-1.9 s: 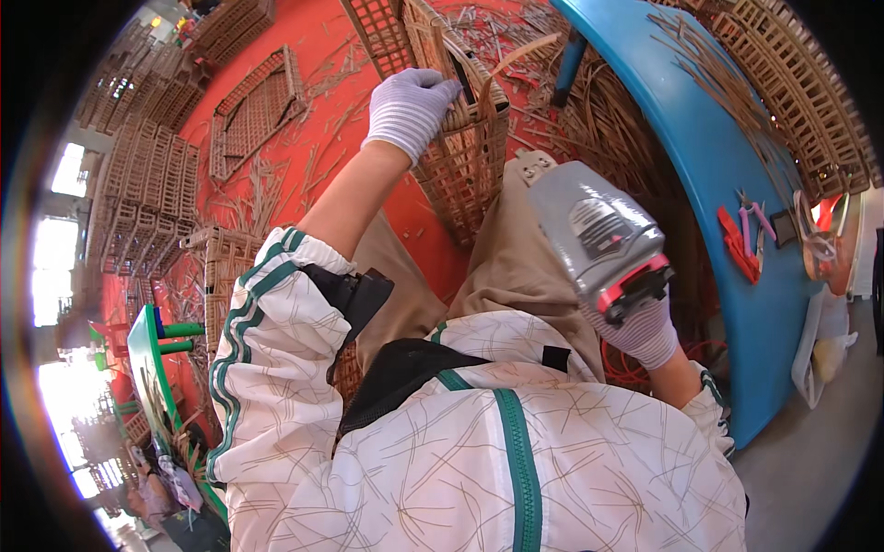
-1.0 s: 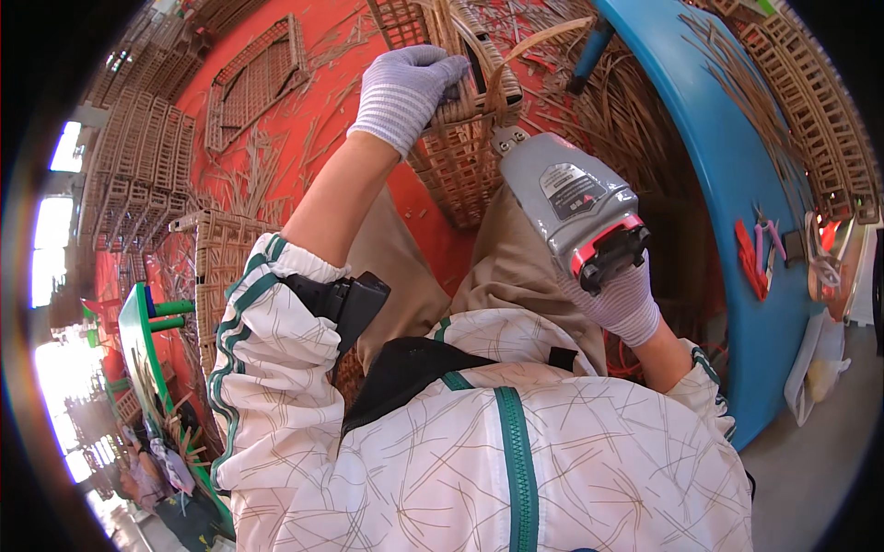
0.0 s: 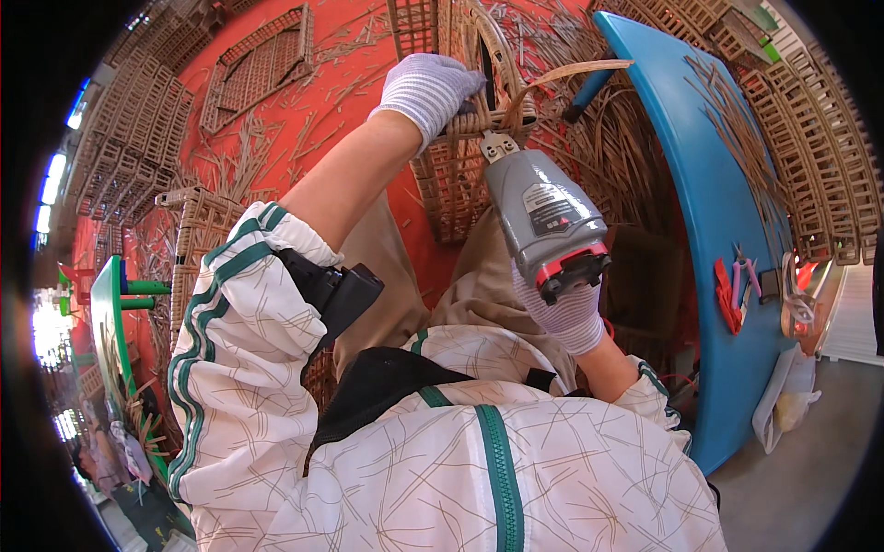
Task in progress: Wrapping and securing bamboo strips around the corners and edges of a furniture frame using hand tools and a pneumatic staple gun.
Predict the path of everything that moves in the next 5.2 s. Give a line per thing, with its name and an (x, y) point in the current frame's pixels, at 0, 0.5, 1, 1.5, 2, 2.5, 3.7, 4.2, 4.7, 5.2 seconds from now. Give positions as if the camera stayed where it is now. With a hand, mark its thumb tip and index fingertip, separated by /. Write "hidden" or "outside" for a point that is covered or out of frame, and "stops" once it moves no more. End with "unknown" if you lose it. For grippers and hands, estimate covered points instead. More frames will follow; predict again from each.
gray pneumatic staple gun: (543, 218) (535, 217) (538, 220) (529, 214) (728, 252) (751, 363) hidden hidden hidden hidden
pink-handled cutters: (742, 272) (742, 272) (742, 272) (742, 272) (742, 272) (742, 272) (541, 62) (513, 111) (523, 128) (491, 128)
woven furniture frame: (463, 124) (460, 124) (461, 125) (457, 124) (455, 125) (448, 114) (446, 89) (441, 109) (445, 129) (440, 134)
long bamboo binding strip: (470, 48) (469, 48) (469, 49) (465, 47) (454, 42) hidden hidden (427, 49) (431, 67) (444, 66)
short bamboo strip end: (566, 72) (566, 72) (566, 72) (566, 72) (566, 72) hidden (528, 64) (496, 219) stops
left hand: (479, 72)/(470, 93) (476, 81)/(464, 90) (477, 75)/(466, 98) (469, 81)/(463, 89) (454, 74)/(453, 88) (406, 75)/(411, 78) (474, 136)/(468, 115) (444, 117)/(442, 103) (433, 65)/(441, 74) (452, 72)/(456, 79)
right hand: (508, 276)/(516, 268) (503, 276)/(510, 256) (506, 273)/(511, 254) (494, 275)/(509, 252) (691, 284)/(704, 273) (745, 381)/(759, 384) (548, 71)/(531, 17) (544, 146)/(505, 102) (548, 149)/(511, 101) (529, 143)/(493, 109)

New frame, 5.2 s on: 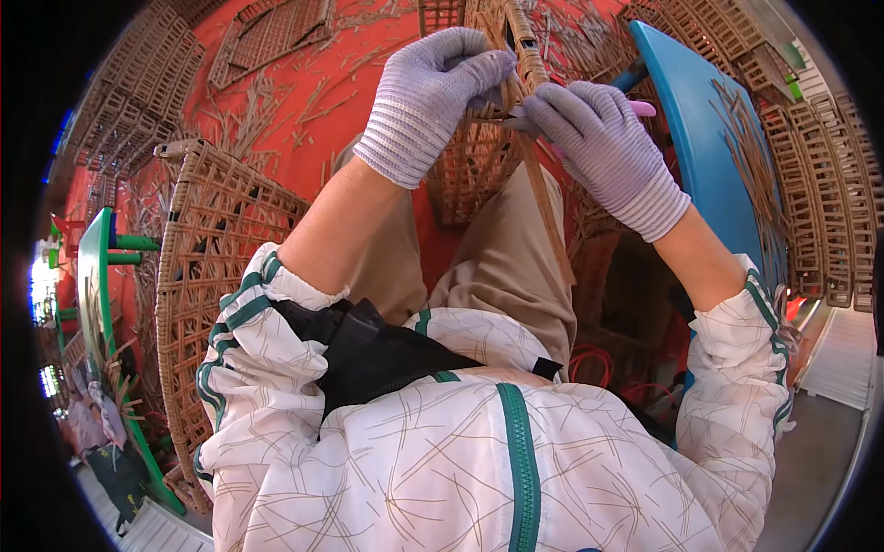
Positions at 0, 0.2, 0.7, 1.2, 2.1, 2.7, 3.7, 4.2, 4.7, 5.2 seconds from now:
pink-handled cutters: (541, 121) (539, 122) (531, 126) (532, 126) (727, 236) stops
woven furniture frame: (483, 117) (481, 123) (483, 121) (483, 119) (489, 115) (481, 118) (487, 95) (478, 88) (488, 114) (478, 89)
long bamboo binding strip: (497, 48) (500, 46) (500, 43) (493, 37) (579, 130) (506, 69) (510, 24) (511, 24) (485, 51) (551, 22)
left hand: (509, 56)/(509, 65) (507, 55)/(507, 65) (503, 49)/(505, 60) (491, 39)/(495, 52) (464, 112)/(480, 76) (491, 134)/(476, 92) (501, 127)/(474, 112) (498, 130)/(477, 102) (499, 120)/(476, 86) (501, 135)/(474, 107)
right hand: (565, 141)/(537, 101) (564, 140)/(534, 99) (565, 143)/(530, 100) (570, 143)/(533, 105) (656, 157)/(669, 116) (512, 81)/(499, 72) (505, 29)/(503, 27) (497, 55)/(482, 67) (485, 23)/(483, 51) (520, 44)/(499, 57)

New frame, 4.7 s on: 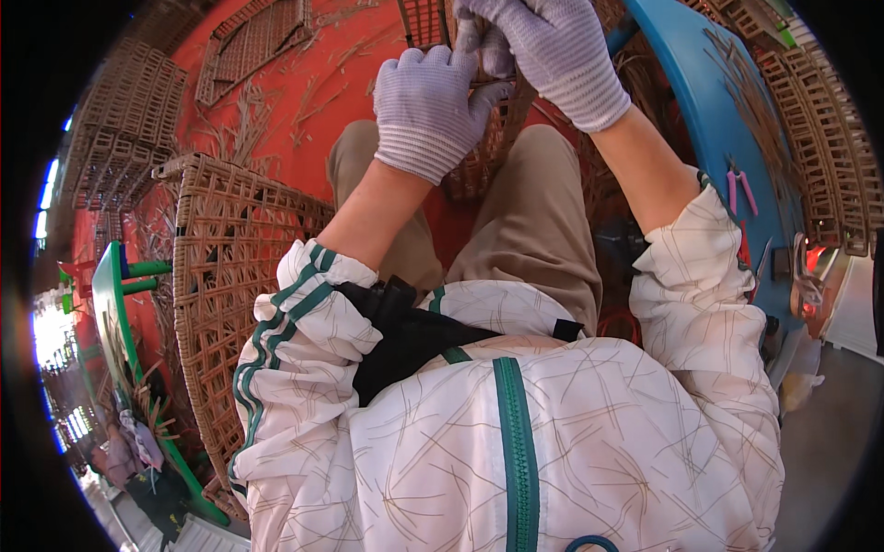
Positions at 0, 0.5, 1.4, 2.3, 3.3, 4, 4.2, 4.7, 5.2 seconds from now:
woven furniture frame: (483, 83) (470, 60) (460, 39) (488, 74) stops
long bamboo binding strip: (470, 21) outside (471, 15) (469, 12) (505, 12) (512, 29) (517, 22) (533, 34) (620, 67)
left hand: (496, 88)/(467, 57) (500, 102)/(468, 78) (495, 83)/(480, 60) (505, 78)/(486, 72) (504, 77)/(493, 75) (516, 77)/(517, 63) (513, 78)/(518, 57) (514, 82)/(524, 50) (510, 80)/(527, 48)
right hand: outside/(468, 20) (503, 7)/(485, 24) (463, 20)/(472, 11) (541, 71)/(535, 56) (542, 105)/(526, 80) (543, 109)/(534, 91) (539, 113)/(536, 92) (531, 110)/(535, 92) (529, 121)/(528, 104)

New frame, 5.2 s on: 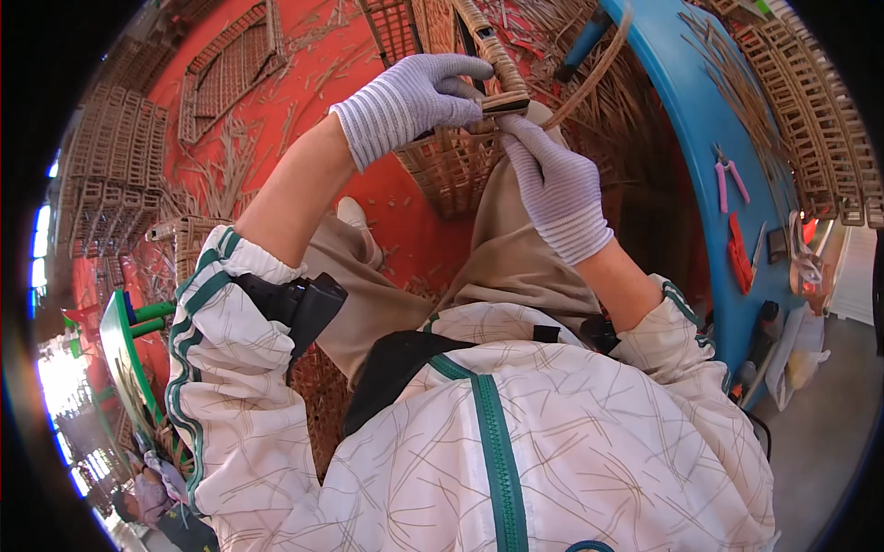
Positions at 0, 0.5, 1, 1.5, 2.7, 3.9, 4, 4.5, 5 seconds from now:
woven furniture frame: (463, 103) (460, 105) (453, 102) (455, 86) (444, 79) (473, 98) (468, 100) (464, 104) (463, 109)
long bamboo binding strip: (594, 76) (548, 87) (503, 75) (496, 65) (456, 16) (491, 58) (494, 56) (495, 60) (498, 65)
left hand: (480, 111)/(495, 70) (474, 112)/(493, 66) (467, 117)/(485, 81) (475, 137)/(453, 108) (486, 122)/(463, 99) (490, 119)/(477, 97) stops
right hand: (505, 147)/(503, 129) (496, 111)/(488, 125) (514, 155)/(492, 138) (495, 149)/(491, 158) (434, 52)/(448, 43) (508, 143)/(501, 123) (509, 146)/(501, 129) (501, 139)/(504, 128) (488, 146)/(496, 122)

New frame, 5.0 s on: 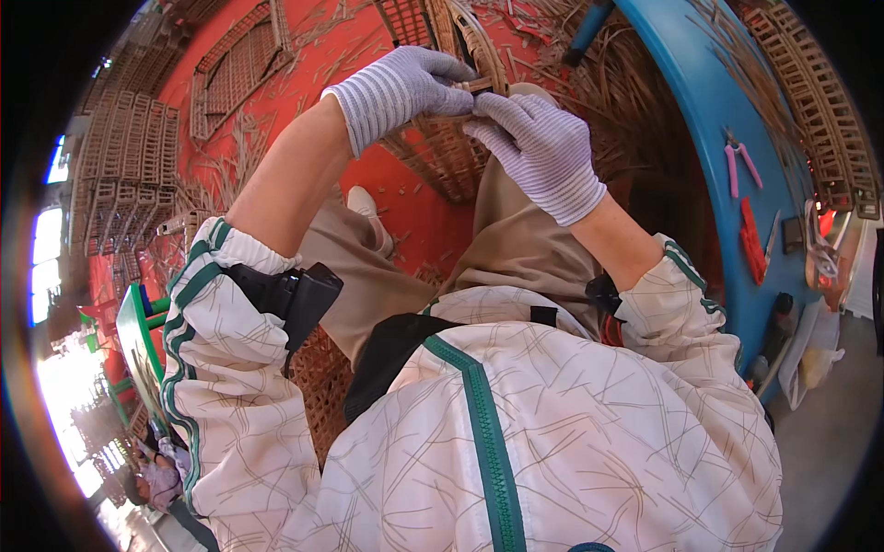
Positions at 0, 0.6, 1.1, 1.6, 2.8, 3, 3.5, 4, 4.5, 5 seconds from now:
woven furniture frame: (449, 94) (448, 91) (445, 94) (442, 84) (436, 95) (439, 93) (447, 96) (412, 29) (394, 13) (435, 44)
long bamboo binding strip: (481, 48) (539, 55) (493, 62) (496, 45) (481, 74) (487, 99) (470, 56) (447, 25) (468, 41) (456, 32)
left hand: (480, 101)/(472, 78) (469, 102)/(472, 77) (474, 95)/(474, 78) (473, 94)/(472, 85) (471, 95)/(470, 78) (476, 91)/(475, 78) (470, 96)/(469, 78) (477, 96)/(470, 91) (474, 98)/(468, 98) (437, 76)/(445, 75)
right hand: (476, 130)/(482, 105) (464, 126)/(475, 117) (462, 133)/(481, 122) (467, 117)/(484, 114) (495, 116)/(486, 134) (519, 130)/(504, 113) (491, 115)/(477, 105) (499, 119)/(485, 134) (491, 150)/(478, 133) (480, 130)/(468, 143)

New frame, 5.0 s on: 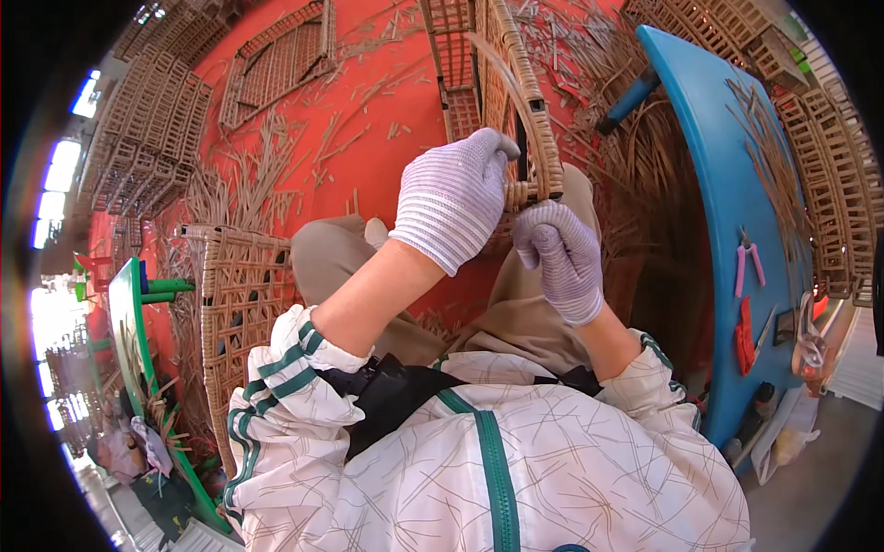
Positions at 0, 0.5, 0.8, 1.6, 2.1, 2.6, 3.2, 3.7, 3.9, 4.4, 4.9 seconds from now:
woven furniture frame: (504, 124) (511, 134) (512, 138) (503, 144) (493, 155) (496, 150) (495, 173) (489, 182) (501, 147) (488, 131) (494, 138)
long bamboo binding strip: (528, 117) (548, 129) (530, 131) (535, 126) (532, 115) (605, 235) (544, 132) (573, 133) (546, 124) (474, 152) (518, 185)
left hand: (498, 158)/(505, 157) (486, 149)/(495, 151) (479, 149)/(492, 153) (522, 172)/(508, 169) (514, 184)/(534, 176) (518, 184)/(490, 169) (497, 180)/(484, 119) (489, 145)/(495, 122) (514, 145)/(495, 160) (514, 154)/(491, 166) (529, 205)/(520, 180)
right hand: (531, 228)/(515, 235) (560, 245)/(534, 245) (531, 232)/(534, 236) (552, 208)/(551, 217) (537, 208)/(550, 187) (698, 204)/(618, 233) (582, 160)/(573, 149) (525, 180)/(502, 184) (569, 125)/(537, 167) (548, 55)/(567, 126) (533, 29)/(536, 90)

